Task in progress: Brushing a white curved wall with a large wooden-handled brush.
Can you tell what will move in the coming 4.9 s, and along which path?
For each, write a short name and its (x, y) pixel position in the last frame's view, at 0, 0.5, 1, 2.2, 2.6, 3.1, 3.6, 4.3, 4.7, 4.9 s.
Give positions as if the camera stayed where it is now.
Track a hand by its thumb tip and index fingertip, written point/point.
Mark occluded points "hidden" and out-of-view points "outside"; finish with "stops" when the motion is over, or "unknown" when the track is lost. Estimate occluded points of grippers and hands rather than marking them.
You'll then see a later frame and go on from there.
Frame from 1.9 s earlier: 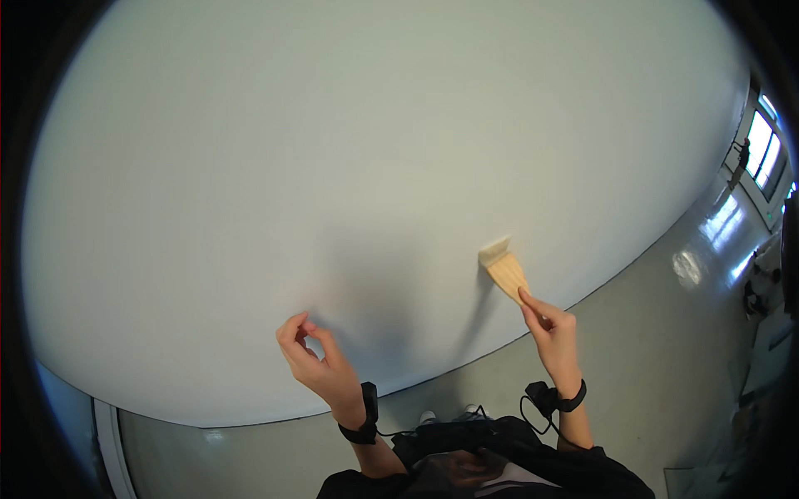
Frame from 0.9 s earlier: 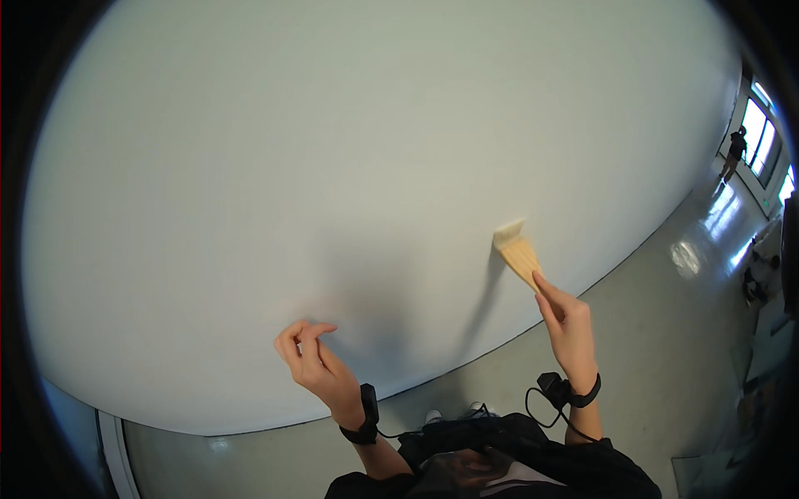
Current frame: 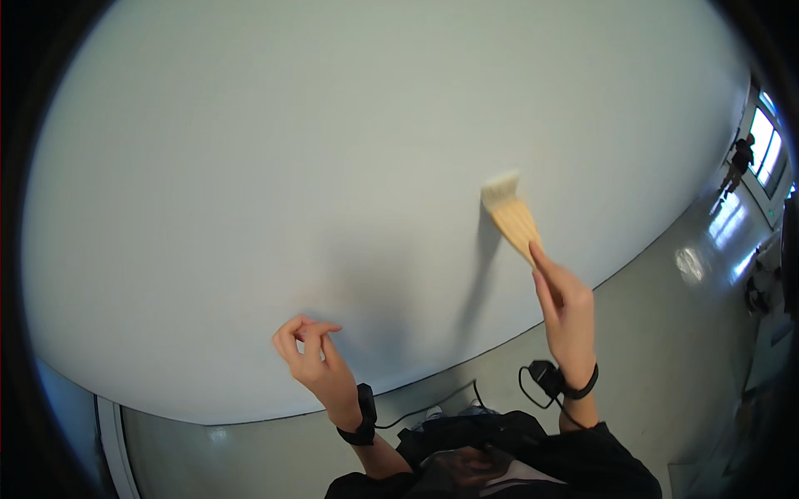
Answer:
wide wooden-handled brush: (517, 227) (497, 286) (479, 223) (493, 256) (474, 305) (484, 236) (486, 297) (505, 268) (528, 222) (518, 204)
left hand: (317, 327)/(333, 327) (322, 306)/(338, 305) (315, 315)/(331, 314) (353, 303)/(368, 295) (344, 309)/(357, 301) (336, 314)/(350, 307) (342, 320)/(353, 315) (344, 314)/(358, 310) (350, 314)/(360, 309) (352, 312)/(361, 307)
right hand: (537, 272)/(536, 239) (519, 303)/(512, 285) (498, 267)/(493, 232) (508, 288)/(505, 260) (485, 327)/(477, 306) (493, 273)/(490, 246) (500, 315)/(496, 297) (514, 290)/(514, 270) (540, 262)/(540, 233) (532, 238)/(533, 209)

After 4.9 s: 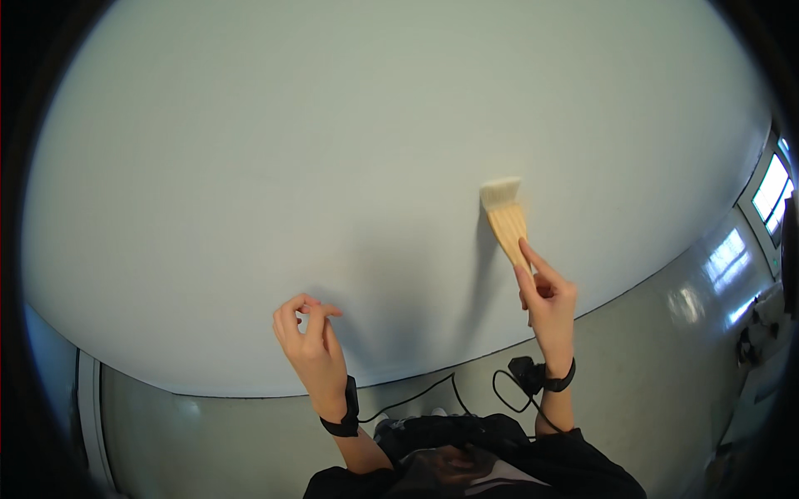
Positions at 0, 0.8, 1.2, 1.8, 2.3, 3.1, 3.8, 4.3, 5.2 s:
wide wooden-handled brush: (509, 230) (569, 224) (524, 268) (548, 235) (510, 302) (461, 280) (501, 255) (454, 303) (537, 277)
left hand: (325, 316)/(334, 313) (320, 305)/(332, 304) (328, 304)/(342, 301) (336, 311)/(350, 311) (391, 338)/(401, 337) (356, 357)/(366, 352) (381, 353)/(393, 344) (343, 353)/(354, 348) (398, 338)/(408, 336)
right hand: (518, 267)/(524, 236) (563, 262)/(579, 232) (531, 295)/(532, 271) (552, 271)/(560, 243) (521, 324)/(520, 304) (472, 309)/(471, 287) (502, 288)/(507, 264) (465, 321)/(467, 306) (543, 300)/(545, 285)

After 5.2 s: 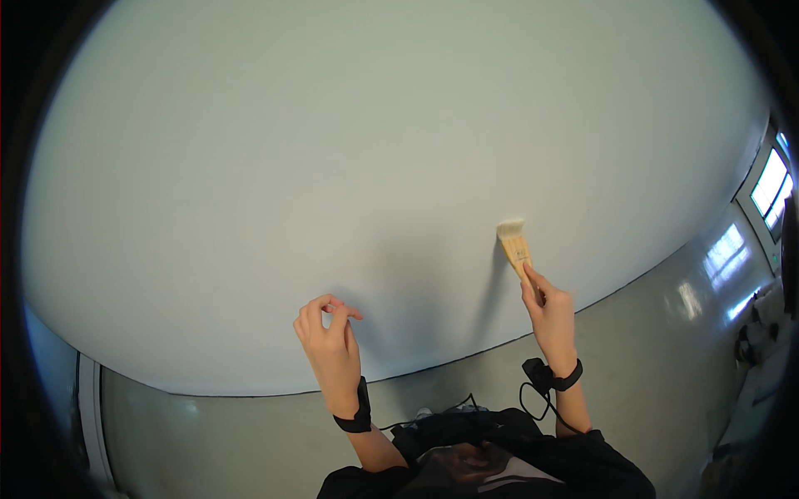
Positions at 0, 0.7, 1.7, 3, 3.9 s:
wide wooden-handled brush: (518, 254) (572, 154) (624, 171) (627, 186) (574, 169)
left hand: (346, 319)/(356, 316) (358, 272)/(369, 265) (445, 311)/(466, 297) (443, 284)/(460, 274) (422, 261)/(436, 250)
right hand: (526, 282)/(528, 264) (567, 186)/(576, 163) (623, 207)/(631, 180) (627, 222)/(630, 197) (580, 206)/(581, 172)

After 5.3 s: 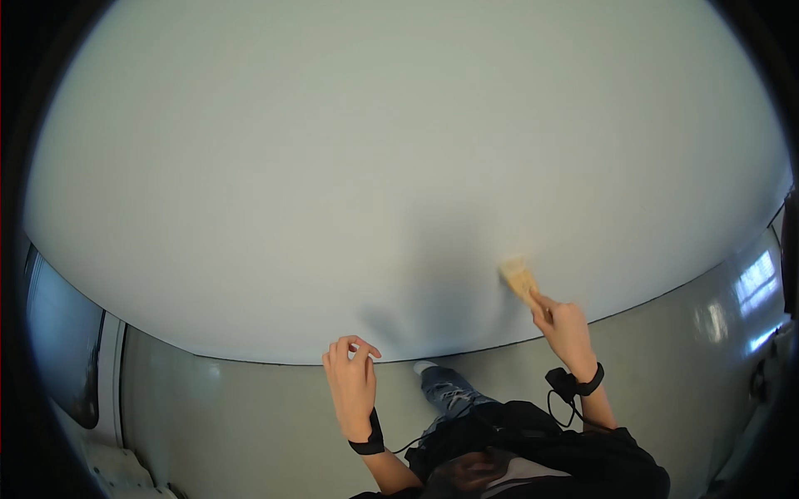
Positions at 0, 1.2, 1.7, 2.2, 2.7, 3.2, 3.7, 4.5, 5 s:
wide wooden-handled brush: (524, 287) (554, 382) (503, 359) (365, 445) (323, 439) (353, 401) (303, 427) (297, 407) (241, 380)
left hand: (368, 357)/(375, 354) (372, 393)/(390, 395) (454, 390)/(458, 380) (368, 468)/(361, 467) (337, 453)/(321, 455) (354, 416)/(346, 409) (306, 430)/(296, 425) (298, 413)/(295, 406) (250, 385)/(235, 379)
right hand: (538, 306)/(538, 285) (552, 422)/(546, 404) (495, 394)/(491, 371) (369, 472)/(387, 471) (327, 468)/(343, 469) (392, 464)/(404, 463) (464, 433)/(463, 437) (450, 427)/(446, 432) (451, 426)/(444, 431)

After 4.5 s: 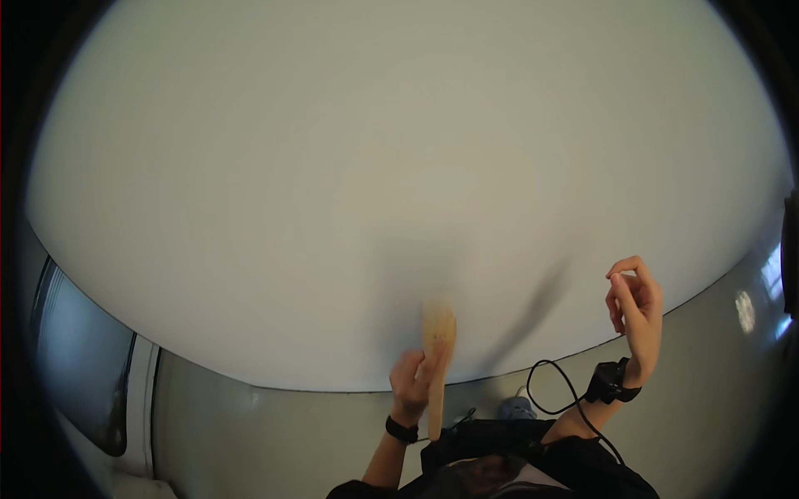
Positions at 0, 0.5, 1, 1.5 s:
wide wooden-handled brush: (438, 344) (385, 314) (385, 356) (376, 330)
left hand: (433, 356)/(441, 338) (388, 324)/(383, 308) (390, 355)/(384, 353) (376, 338)/(372, 320)
right hand: (614, 271)/(610, 281) (615, 267)/(610, 278) (602, 263)/(598, 274) (596, 264)/(593, 276)

